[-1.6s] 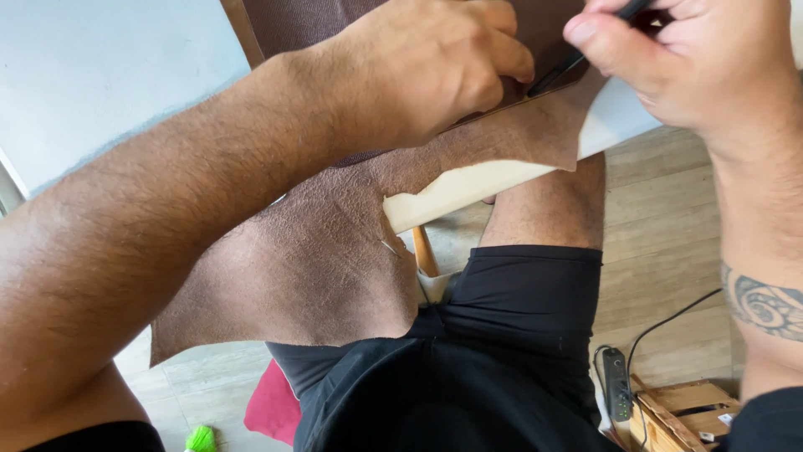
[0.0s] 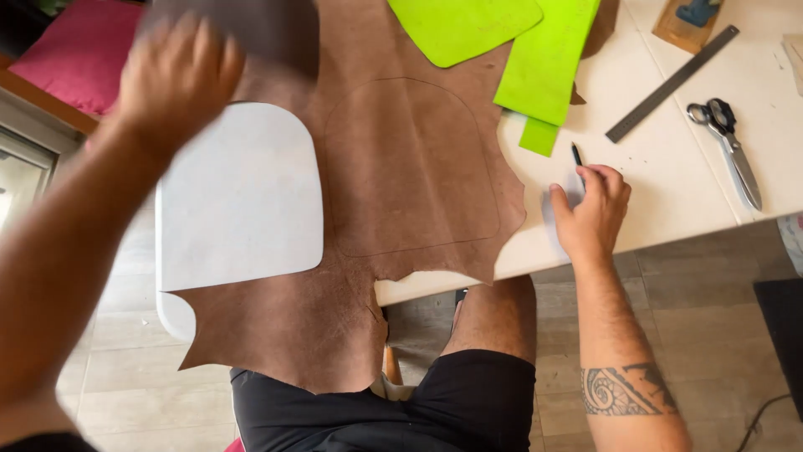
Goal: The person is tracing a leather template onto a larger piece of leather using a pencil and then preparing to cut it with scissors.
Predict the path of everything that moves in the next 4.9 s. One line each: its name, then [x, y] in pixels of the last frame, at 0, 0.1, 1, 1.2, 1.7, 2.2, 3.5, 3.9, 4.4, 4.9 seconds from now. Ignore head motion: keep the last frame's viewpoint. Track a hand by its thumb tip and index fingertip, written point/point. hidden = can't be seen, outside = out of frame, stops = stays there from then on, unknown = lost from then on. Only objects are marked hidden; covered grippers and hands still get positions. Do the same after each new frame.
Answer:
dark brown leather template: hidden [242, 74] [237, 98] stops
large tan leather hide: [395, 176] [395, 176] [395, 176] [395, 176] [395, 176] [395, 176] [395, 176] [395, 176] [391, 200] [404, 184]
black pencil: [580, 164] [583, 165] [581, 170] [582, 171] [587, 173] [587, 180] stops
metal scissors with black handles: [728, 146] [728, 146] [728, 146] [728, 146] [728, 146] [732, 142] [418, 408] [472, 415] [494, 403] [500, 349]
right hand: [556, 189]/[579, 175] [558, 188]/[580, 174] [561, 181]/[588, 172] [563, 180]/[588, 173] [584, 181]/[597, 179] [735, 183]/[771, 182] [439, 451]/[449, 385] outside/[467, 378] [464, 436]/[471, 397] [468, 376]/[478, 346]

